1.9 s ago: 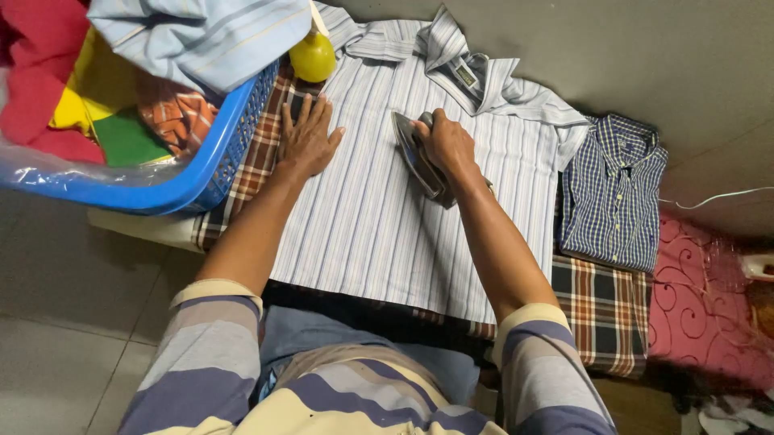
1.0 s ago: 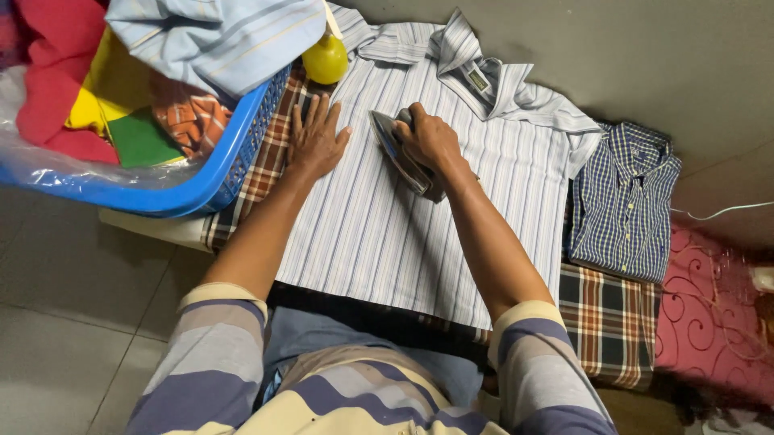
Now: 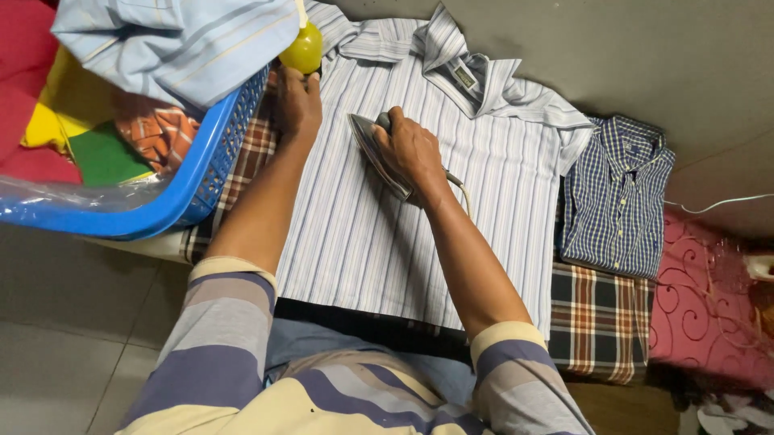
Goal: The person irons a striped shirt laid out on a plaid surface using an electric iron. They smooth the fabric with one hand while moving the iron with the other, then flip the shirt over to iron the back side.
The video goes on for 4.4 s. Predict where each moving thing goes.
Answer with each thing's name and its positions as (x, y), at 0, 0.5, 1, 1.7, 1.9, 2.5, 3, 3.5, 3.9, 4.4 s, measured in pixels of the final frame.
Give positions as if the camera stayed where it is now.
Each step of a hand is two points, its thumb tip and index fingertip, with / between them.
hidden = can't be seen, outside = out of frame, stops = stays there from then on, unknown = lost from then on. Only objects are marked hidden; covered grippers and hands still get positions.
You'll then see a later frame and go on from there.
electric iron: (386, 157) (382, 158) (371, 150) (360, 146) (358, 147) (354, 161) (350, 172) (348, 179) (346, 186) (342, 197)
left hand: (314, 73)/(303, 78) (319, 81)/(315, 87) (312, 129)/(300, 123) (282, 241)/(280, 238) (278, 250)/(277, 253) (282, 242)/(274, 248) (273, 241)/(273, 247) (275, 241)/(275, 247) (275, 240)/(273, 249) (274, 246)/(272, 256)
right hand: (376, 127)/(391, 131) (372, 126)/(383, 127) (358, 120)/(368, 112) (342, 117)/(354, 108) (341, 116)/(351, 107) (337, 138)/(348, 127) (334, 153)/(343, 140) (333, 163)/(341, 149) (330, 174)/(338, 160) (328, 187)/(335, 174)

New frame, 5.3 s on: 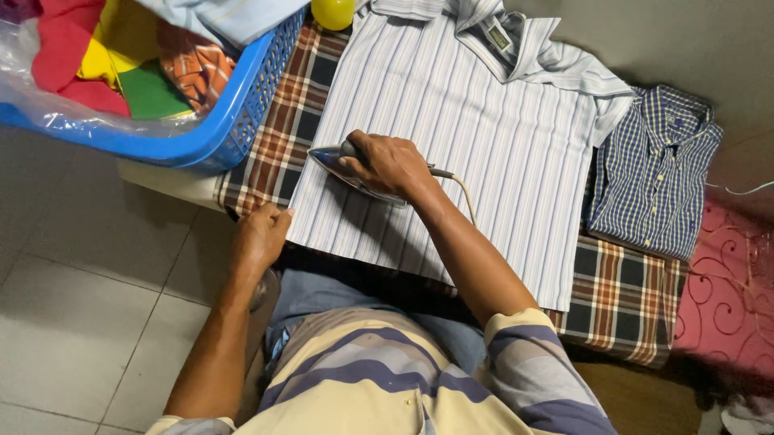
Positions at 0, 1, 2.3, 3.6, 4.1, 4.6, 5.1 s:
electric iron: (360, 170) (359, 195) (359, 224) (397, 209) (409, 171) (415, 135) (423, 117)
left hand: (293, 216)/(284, 225) (312, 158)/(327, 144) (321, 173)/(330, 155) (350, 151)/(343, 125) (363, 98)/(353, 75) (362, 91)/(350, 69) (359, 90)/(348, 68)
right hand: (343, 162)/(352, 152) (339, 193)/(349, 179) (345, 231)/(355, 215) (390, 200)/(398, 182) (402, 146)/(415, 138) (408, 104)/(422, 99) (415, 85)/(429, 79)

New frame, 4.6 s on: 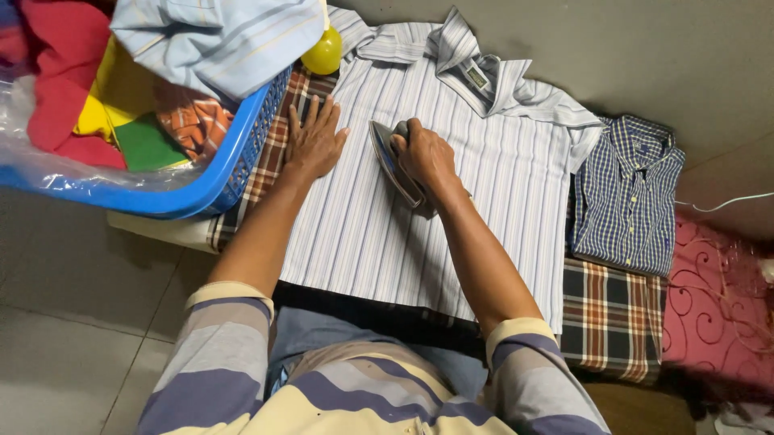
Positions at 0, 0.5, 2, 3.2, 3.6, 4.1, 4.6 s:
electric iron: (403, 167) (409, 149) (378, 132) (420, 199) (419, 168) (418, 187) (421, 194)
left hand: (350, 127)/(337, 106) (347, 127)/(335, 106) (342, 130)/(330, 105) (386, 148)/(384, 126) stops
right hand: (394, 138)/(408, 133) (400, 120)/(413, 114) (364, 101)/(378, 96) (420, 168)/(421, 155) (424, 129)/(427, 121) (434, 151)/(442, 144) (444, 164)/(454, 158)

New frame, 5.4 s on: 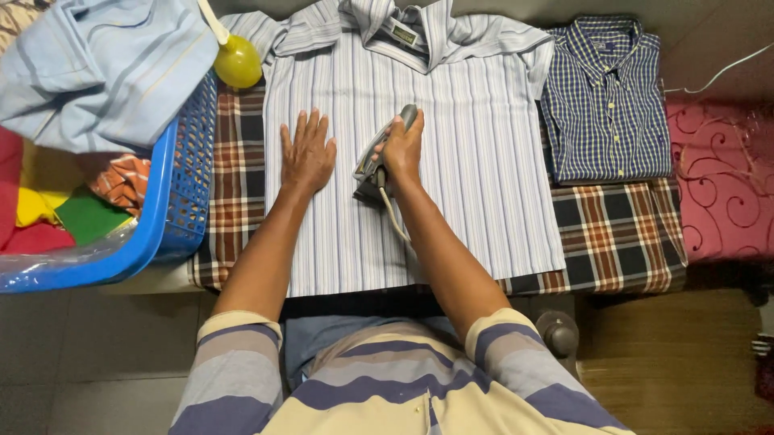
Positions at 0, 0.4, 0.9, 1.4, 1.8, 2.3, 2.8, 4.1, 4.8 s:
electric iron: (383, 157) (388, 152) (391, 162) (392, 158) (390, 154) (381, 152) (376, 139) (352, 127) (351, 138)
left hand: (333, 140)/(326, 119) (333, 141)/(325, 119) (332, 141)/(326, 119) (341, 130)/(339, 103) (328, 135)/(314, 115) (309, 139)/(294, 122) stops
right hand: (400, 118)/(419, 112) (409, 111)/(428, 105) (398, 122)/(411, 112) (390, 120)/(396, 108) (384, 117)/(388, 105) (374, 117)/(374, 104) (365, 104)/(364, 93) (338, 91)/(338, 81) (337, 104)/(336, 93)

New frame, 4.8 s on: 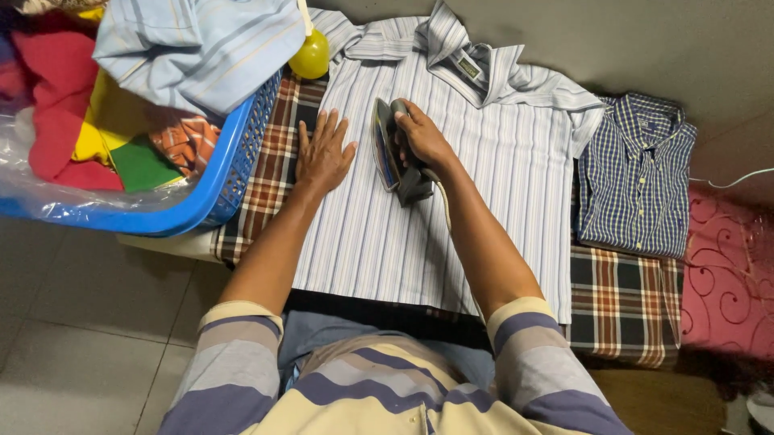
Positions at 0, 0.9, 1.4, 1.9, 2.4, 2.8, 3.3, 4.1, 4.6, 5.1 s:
electric iron: (399, 150) (415, 186) (401, 157) (397, 181) (398, 203) (400, 171) (405, 169) (396, 199) (406, 189) (425, 186)
left hand: (355, 143)/(346, 121) (361, 145)/(355, 122) (364, 160)/(353, 138) (357, 158)/(353, 137) (355, 159)/(352, 137) (355, 159)/(353, 138) (353, 159)/(351, 137) (341, 191)/(340, 166) (346, 176)/(344, 151) (385, 224)/(374, 198)
right hand: (396, 115)/(396, 104) (423, 151)/(427, 140) (399, 122)/(396, 112) (394, 149)/(392, 136) (396, 171)/(397, 158) (396, 135)/(396, 125) (400, 134)/(402, 123) (399, 170)/(402, 157) (416, 158)/(421, 145) (445, 150)/(453, 143)

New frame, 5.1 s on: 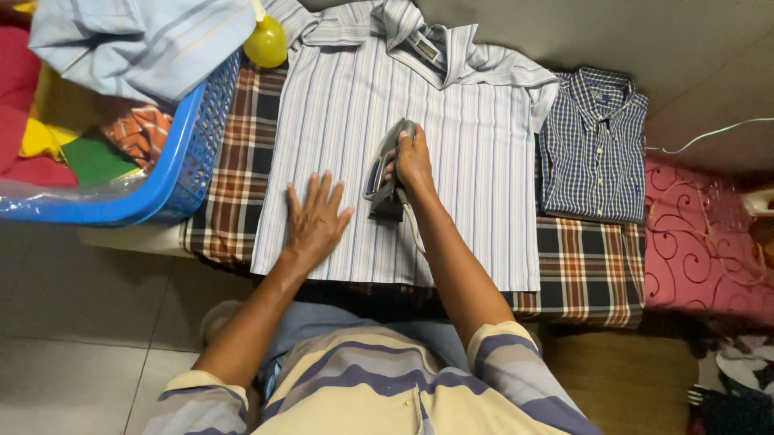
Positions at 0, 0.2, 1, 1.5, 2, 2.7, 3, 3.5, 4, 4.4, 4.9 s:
electric iron: (391, 170) (393, 159) (396, 145) (405, 150) (405, 148) (396, 138) (390, 139) (390, 133) (383, 127) (375, 123) (362, 121)
left hand: (352, 208)/(340, 185) (379, 227)/(365, 201) (425, 285)/(412, 266) (427, 288)/(423, 254) (425, 287)/(428, 249) (425, 285)/(427, 247) (424, 286)/(428, 247) (415, 278)/(415, 248) (298, 207)/(277, 183) (298, 207)/(278, 184) (296, 148)/(284, 128)
right hand: (406, 134)/(415, 127) (412, 122)/(422, 117) (424, 109)/(437, 107) (416, 112)/(422, 105) (406, 111)/(407, 103) (396, 102)/(393, 94) (390, 103)/(387, 95) (377, 102)/(385, 87) (375, 102)/(381, 80) (356, 97)/(371, 87) (347, 102)/(360, 93)

